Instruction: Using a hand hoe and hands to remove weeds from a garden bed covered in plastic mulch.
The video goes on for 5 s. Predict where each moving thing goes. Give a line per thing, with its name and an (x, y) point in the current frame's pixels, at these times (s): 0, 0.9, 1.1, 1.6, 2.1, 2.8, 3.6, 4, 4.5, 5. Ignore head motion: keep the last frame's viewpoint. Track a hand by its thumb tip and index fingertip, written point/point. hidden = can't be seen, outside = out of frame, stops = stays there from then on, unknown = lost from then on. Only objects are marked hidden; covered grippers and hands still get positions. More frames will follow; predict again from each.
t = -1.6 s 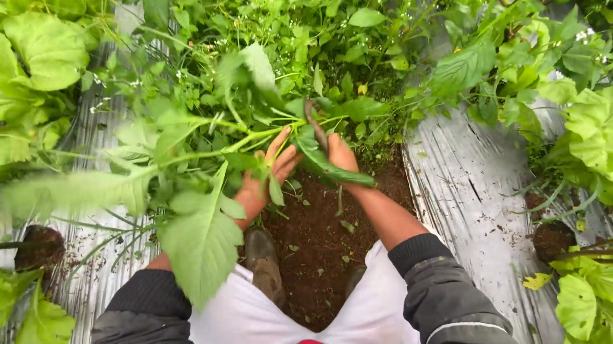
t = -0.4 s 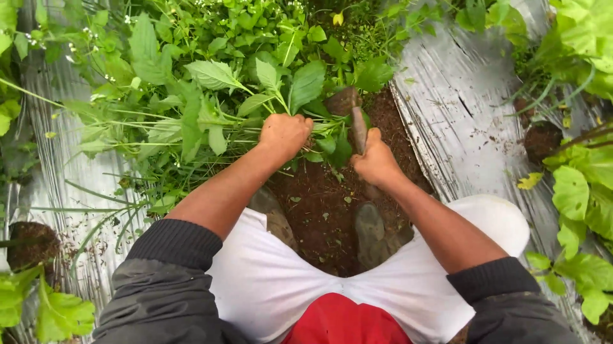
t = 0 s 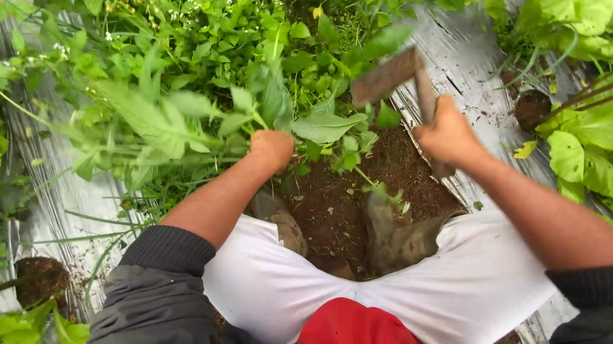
hand hoe with wooden handle: (421, 86) (383, 28) (368, 26) (351, 37) (340, 38) (331, 26) (318, 53) (364, 76) (399, 9) (371, 22)
bunch of leafy green weeds: (225, 134) (279, 62) (268, 57) (273, 85) (266, 89) (234, 86) (247, 101) (260, 102) (263, 109) (254, 108)
left hand: (278, 151)/(279, 155) (327, 70)/(349, 62) (312, 55)/(339, 38) (318, 84)/(327, 70) (314, 97)/(317, 93) (271, 81)/(269, 51) (289, 97)/(289, 91) (314, 97)/(315, 99) (298, 107)/(302, 102) (292, 111)/(297, 104)
right hand: (416, 133)/(428, 115) (382, 58)/(389, 48) (366, 56)/(370, 43) (344, 68)/(348, 54) (332, 67)/(345, 59) (330, 57)/(334, 42) (331, 84)/(331, 73) (367, 105)/(371, 97) (377, 35)/(388, 24) (365, 48)/(373, 37)

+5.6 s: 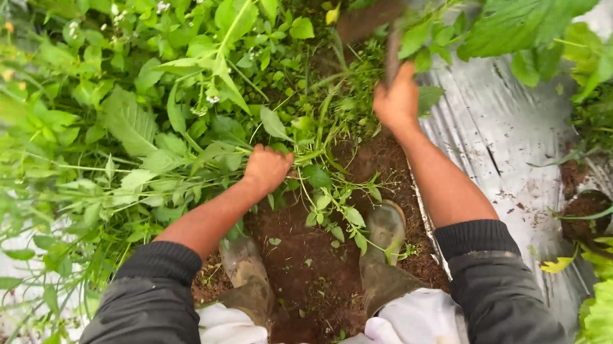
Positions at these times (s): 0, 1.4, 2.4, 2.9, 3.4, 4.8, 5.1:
hand hoe with wooden handle: (393, 46) (379, 95) (418, 136) (475, 136) (496, 56) (462, 85) (450, 82)
bunch of leafy green weeds: (225, 161) (198, 164) (284, 166) (277, 148) (329, 162) (306, 140) (330, 93)
left hand: (275, 169)/(277, 169) (235, 188)/(255, 185) (306, 219)/(334, 211) (311, 160)/(320, 146) (331, 156)/(329, 137) (331, 161)/(332, 157) (337, 100)/(392, 80)
right hand: (375, 89)/(393, 75) (366, 133)/(379, 122) (402, 171)/(416, 161) (434, 161)/(450, 159) (450, 74)/(468, 70) (426, 115)/(441, 111) (418, 114)/(432, 106)

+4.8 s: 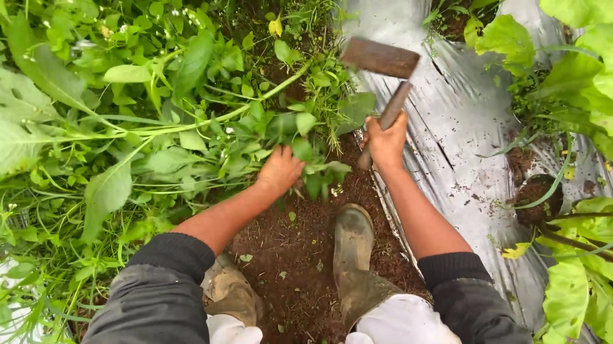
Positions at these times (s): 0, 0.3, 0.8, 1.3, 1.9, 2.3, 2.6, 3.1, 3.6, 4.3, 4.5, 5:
hand hoe with wooden handle: (402, 88) (392, 85) (432, 43) (396, 48) (396, 31) (400, 26) (373, 45) (372, 8) (341, 45) (352, 27) (333, 48) (347, 34)
bunch of leafy green weeds: (263, 153) (278, 105) (265, 102) (259, 116) (256, 121) (255, 125) (256, 131) (257, 137) (258, 140) (260, 140) (260, 143) (263, 151)
left hand: (291, 171)/(292, 167) (287, 110)/(338, 87) (293, 101)/(302, 82) (294, 106)/(301, 92) (294, 117)/(298, 103) (285, 129)/(293, 116) (284, 136)/(291, 118) (290, 136)/(296, 120) (292, 135)/(296, 125) (296, 136)/(299, 129) (297, 140)/(300, 133) (298, 143)/(302, 135)
right hand: (373, 120)/(387, 114) (366, 119)/(379, 111) (390, 81)/(406, 76) (374, 86)/(386, 79) (372, 83)/(387, 73) (372, 81)/(388, 71) (362, 91)/(374, 78) (344, 66)/(362, 51) (336, 85)/(349, 65) (347, 85)/(358, 71) (333, 96)/(344, 80) (336, 94)/(348, 75)

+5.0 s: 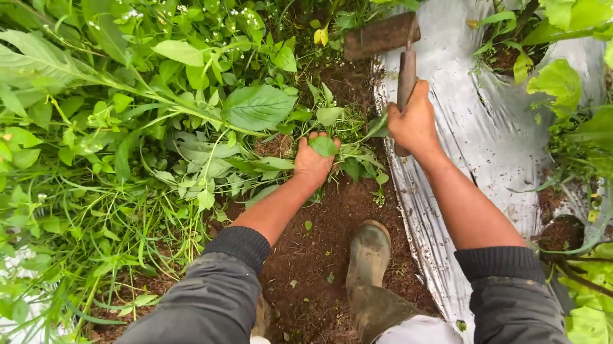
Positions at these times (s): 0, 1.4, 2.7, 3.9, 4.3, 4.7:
hand hoe with wooden handle: (407, 57) (383, 106) (435, 98) (389, 103) (397, 105) (404, 101)
bunch of leafy green weeds: (289, 158) (279, 173) (284, 165) (282, 171) stops
left hand: (326, 153)/(331, 145) (306, 185)/(312, 181) (301, 188)/(300, 174) (307, 181)/(304, 176) stops
right hand: (386, 115)/(399, 97) (380, 149)/(390, 137) (416, 139)/(427, 128) (386, 146)/(392, 133) (384, 152)/(395, 141) (393, 147)/(405, 135)

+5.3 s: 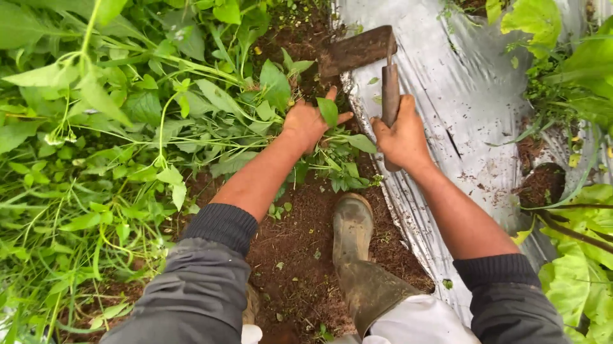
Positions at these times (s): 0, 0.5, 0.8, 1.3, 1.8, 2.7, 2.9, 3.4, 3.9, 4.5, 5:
hand hoe with wooden handle: (389, 69) (407, 66) (372, 78) (368, 73) (346, 151) (389, 119) (348, 156) (322, 177) (296, 195) (332, 168) (315, 217)
bunch of leafy green weeds: (278, 134) (276, 135) (261, 148) (255, 166) (244, 188) (227, 188) (224, 185) (210, 182) (205, 182) (205, 184) (204, 200)
left hand: (303, 139)/(343, 113) (298, 139)/(299, 136) (288, 162)/(287, 151) (277, 185)/(276, 171) (273, 193)/(273, 193) (252, 194)/(250, 193) (250, 191)/(249, 192) (235, 187)/(235, 186) (232, 184)/(228, 185) (232, 184)/(228, 185) (231, 205)/(229, 205)
right hand: (378, 120)/(393, 108) (384, 120)/(405, 108) (367, 135)/(380, 120) (359, 133)/(373, 119) (357, 183)/(366, 169) (352, 160)/(374, 153) (329, 189)/(343, 181) (301, 202)/(312, 197) (280, 229)/(293, 223) (307, 193)/(319, 191) (290, 239)/(302, 235)

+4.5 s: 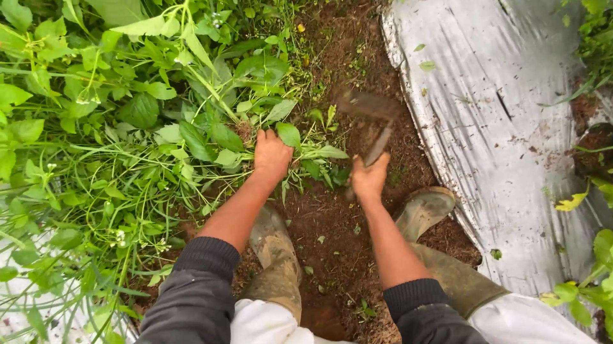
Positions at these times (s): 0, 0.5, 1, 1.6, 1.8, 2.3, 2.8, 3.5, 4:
hand hoe with wooden handle: (384, 132) (366, 182) (407, 168) (395, 156) (336, 168) (350, 151) (372, 152) (373, 136) (405, 94)
bunch of leafy green weeds: (257, 153) (256, 168) (254, 166) (254, 164) (252, 160) (249, 156) (250, 159) (250, 153) (250, 152)
left hand: (282, 153)/(278, 155) (282, 173)/(278, 174) (277, 178)/(276, 177) (275, 173)/(275, 168) (274, 170)/(274, 166) (271, 165)/(270, 160) stops
right hand: (358, 158)/(369, 156) (341, 204)/(352, 200) (372, 182)/(385, 183) (356, 170)/(369, 171) (324, 190)/(333, 187) (332, 172)/(342, 168) (348, 175)/(359, 171) (353, 163)/(365, 157) (371, 119)/(387, 117)

